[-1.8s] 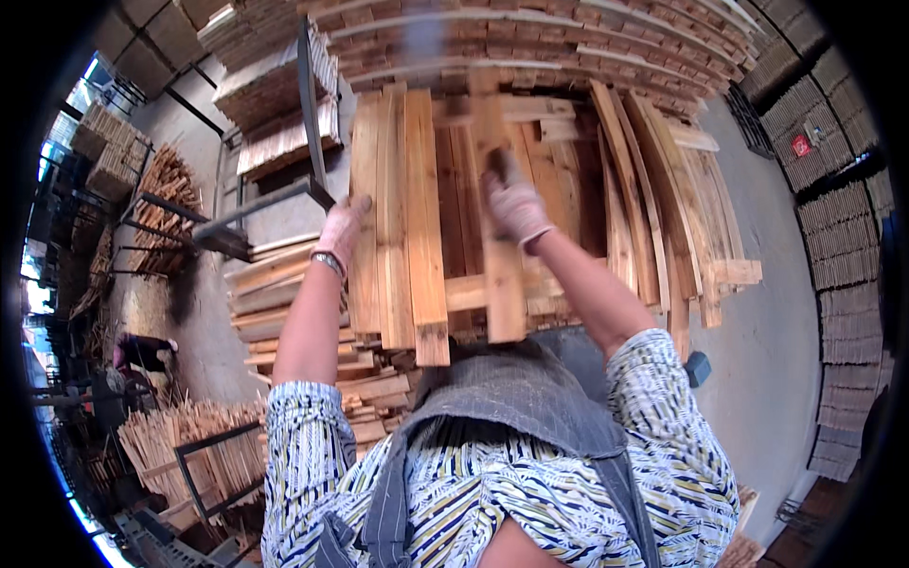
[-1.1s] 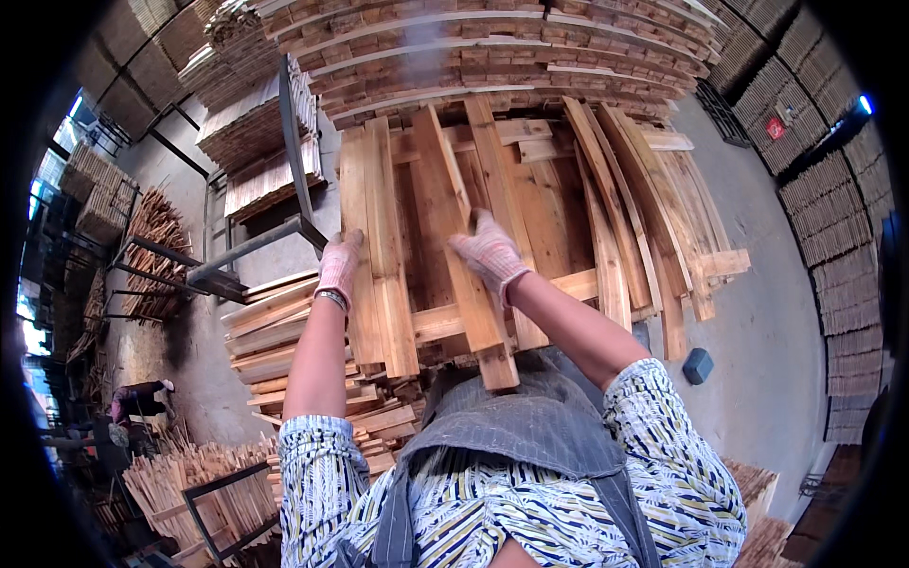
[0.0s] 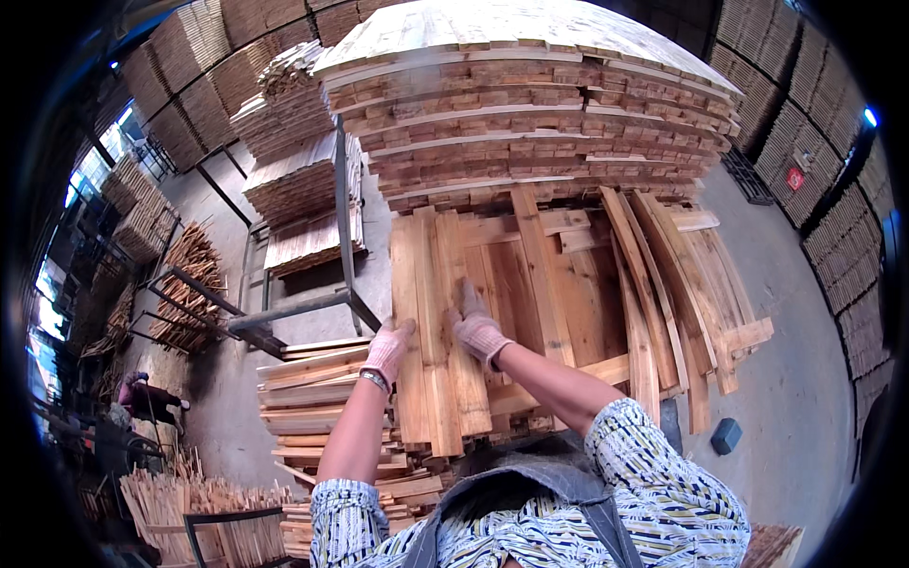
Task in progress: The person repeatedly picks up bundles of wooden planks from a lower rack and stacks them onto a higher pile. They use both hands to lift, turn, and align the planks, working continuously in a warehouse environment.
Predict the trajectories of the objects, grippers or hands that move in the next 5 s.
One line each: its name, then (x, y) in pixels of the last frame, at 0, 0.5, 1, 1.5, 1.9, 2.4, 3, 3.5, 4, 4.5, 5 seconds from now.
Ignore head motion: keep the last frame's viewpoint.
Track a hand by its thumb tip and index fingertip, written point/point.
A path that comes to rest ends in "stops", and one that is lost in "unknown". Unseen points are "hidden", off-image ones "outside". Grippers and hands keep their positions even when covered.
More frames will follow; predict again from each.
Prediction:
long wooden plank: (462, 319) (454, 300) (454, 300) (454, 300) (454, 300) (454, 300) (454, 300) hidden hidden hidden hidden
long wooden plank: (544, 281) (544, 281) (495, 339) (486, 329) stops
long wooden plank: (639, 305) (639, 305) (639, 305) (655, 325) (666, 321) (596, 338) (489, 327) (439, 327) stops
long wooden plank: hidden hidden hidden hidden (655, 273) (587, 274) (578, 282) (578, 282) (530, 306) stops
left hand: (414, 314)/(408, 313) (397, 288)/(393, 291) (442, 301)/(407, 281) (444, 303)/(407, 285) (448, 300)/(411, 281) (446, 304)/(408, 282) (447, 300)/(409, 280) (398, 287)/(384, 281) (409, 286)/(392, 280) stops
right hand: (452, 308)/(468, 275) (479, 286)/(496, 241) (467, 294)/(484, 277) (639, 295)/(654, 263) (651, 285)/(662, 257) (576, 340)/(603, 286) (470, 302)/(483, 269) (488, 263)/(516, 230) (513, 300)/(540, 260) (495, 305)/(518, 273) (510, 299)/(519, 280)

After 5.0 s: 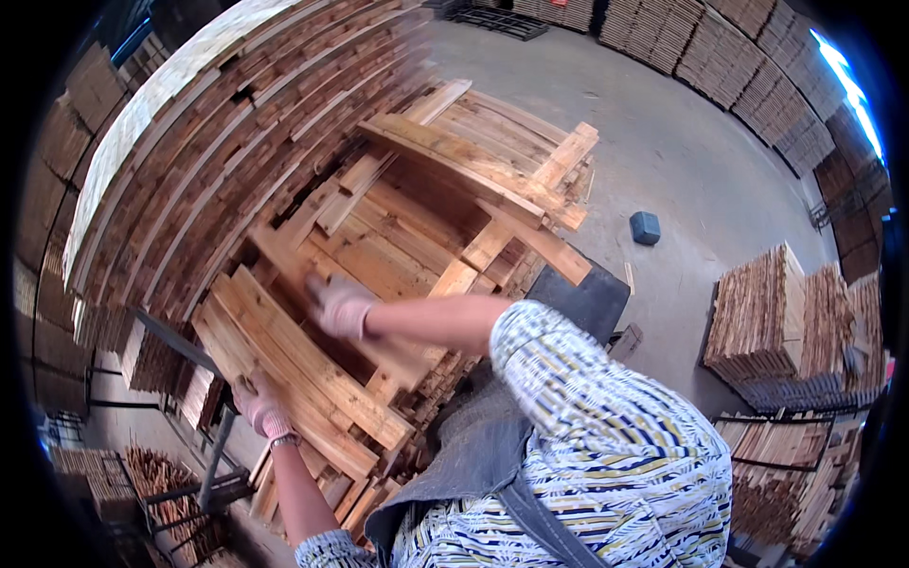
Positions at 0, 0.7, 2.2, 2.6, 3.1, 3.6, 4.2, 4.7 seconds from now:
long wooden plank: (337, 305) (328, 335) hidden hidden hidden hidden hidden hidden
long wooden plank: (462, 170) (463, 191) (332, 353) (336, 336) stops
long wooden plank: hidden hidden (456, 210) (456, 210) (450, 203) (493, 203) (342, 290) (339, 289)
left hand: (253, 372)/(239, 378) (257, 378)/(243, 381) (258, 369)/(244, 374) (259, 373)/(246, 375) (256, 376)/(244, 379) (257, 375)/(244, 377) (260, 377)/(245, 378) (269, 413)/(284, 406)
right hand: (313, 320)/(313, 294) (448, 194)/(462, 154) (313, 353)/(307, 295) (326, 320)/(323, 277) (426, 198)/(425, 175) (482, 203)/(477, 166) (337, 290)/(334, 262) (346, 287)/(353, 260)

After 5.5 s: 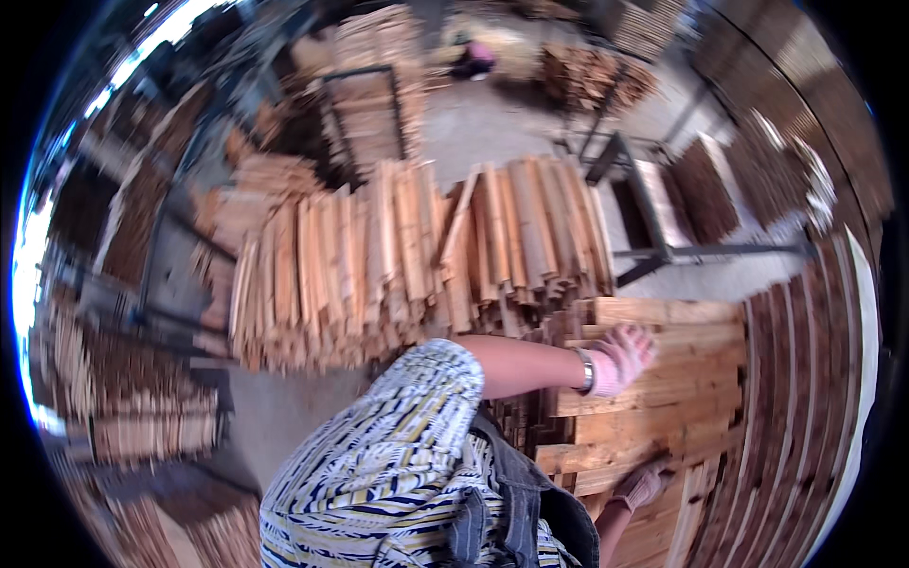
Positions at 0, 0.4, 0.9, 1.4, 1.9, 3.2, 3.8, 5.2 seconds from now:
thin wooden strip: (660, 312) (590, 361) (324, 403) (244, 540) hidden hidden hidden hidden
bundle of wooden planks: hidden hidden hidden hidden hidden (401, 241) (397, 243) (398, 299)
left hand: (632, 367)/(639, 344) (572, 399)/(573, 346) (336, 397)/(336, 395) (232, 537)/(243, 528) (254, 537)/(266, 532) (379, 245)/(359, 250) (384, 239)/(364, 242) (374, 330)/(381, 338)
right hand: (668, 454)/(673, 464) (654, 387)/(678, 366) (627, 339)/(635, 335) (542, 295)/(557, 284) (633, 323)/(645, 311) (446, 293)/(439, 314) (433, 301)/(419, 309) (420, 336)/(416, 335)

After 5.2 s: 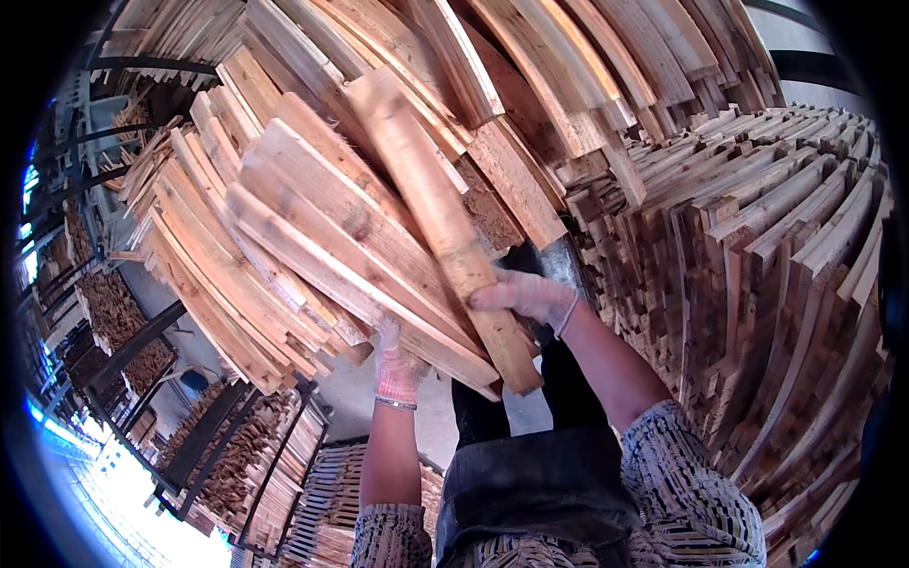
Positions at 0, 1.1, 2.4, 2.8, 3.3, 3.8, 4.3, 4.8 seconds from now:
bundle of wooden planks: (384, 248) hidden hidden hidden (786, 505) (797, 506) (799, 506) (773, 536)

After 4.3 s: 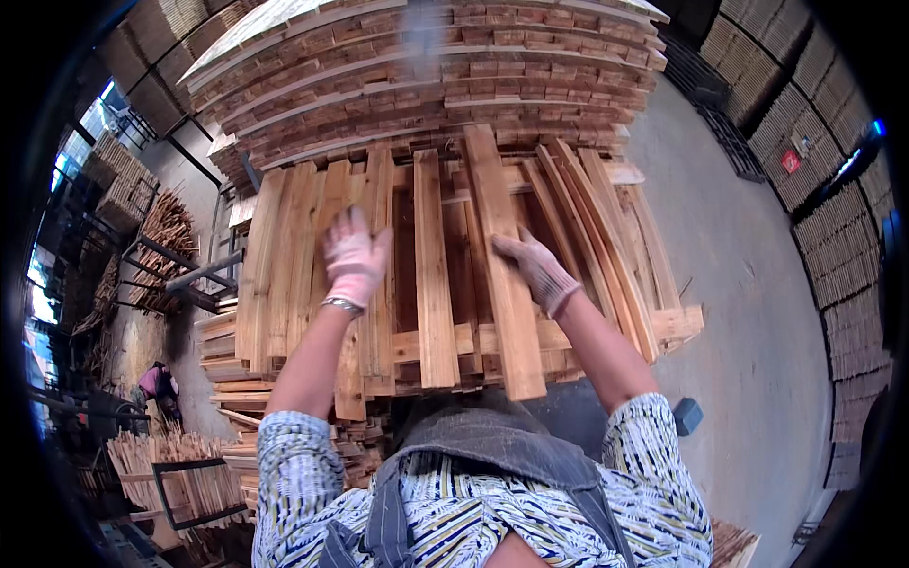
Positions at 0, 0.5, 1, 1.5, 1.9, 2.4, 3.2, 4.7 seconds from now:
bundle of wooden planks: (504, 263) (593, 257) (593, 257) (618, 235) hidden hidden hidden hidden
left hand: (390, 236)/(357, 210) (367, 259)/(348, 236) (367, 261)/(351, 237) (369, 257)/(352, 233) (374, 260)/(357, 236) (365, 261)/(350, 238) (368, 259)/(353, 235) (369, 541)/(385, 533)
right hand: (495, 239)/(495, 235) (404, 266)/(435, 217) (444, 250)/(467, 223) (603, 253)/(623, 211) (515, 235)/(517, 230) (508, 237)/(520, 193) (585, 235)/(599, 207) (335, 499)/(349, 490)

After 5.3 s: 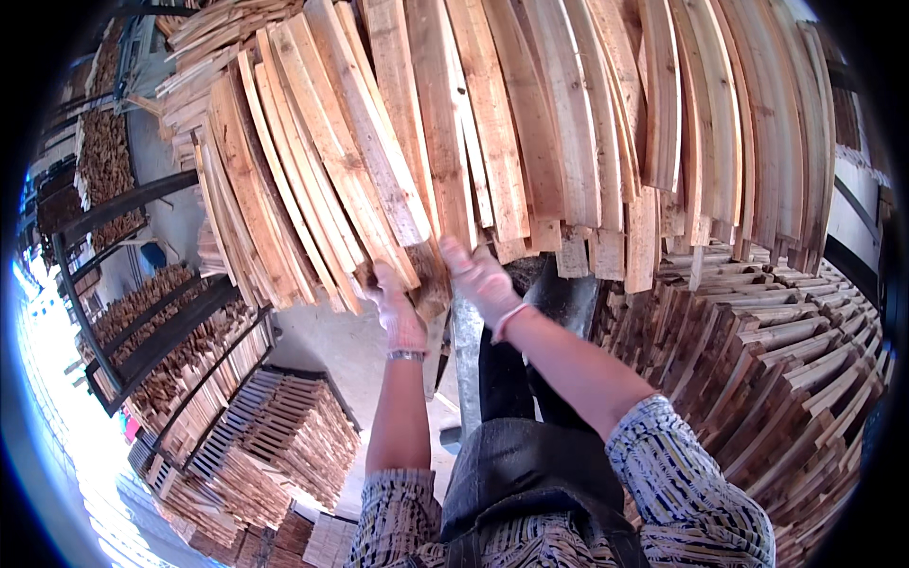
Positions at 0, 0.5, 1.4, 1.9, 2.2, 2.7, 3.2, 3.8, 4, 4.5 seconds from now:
bundle of wooden planks: (369, 156) (425, 106) (530, 262) (588, 396) (790, 436) hidden hidden outside outside outside
left hand: (374, 266)/(372, 269) (460, 139)/(410, 174) (531, 326)/(510, 298) (548, 415)/(516, 372) (587, 546)/(564, 436) unknown
right hand: (451, 259)/(465, 252) (483, 148)/(539, 121) (558, 336)/(577, 293) (564, 433)/(575, 384) outside/(738, 499) unknown

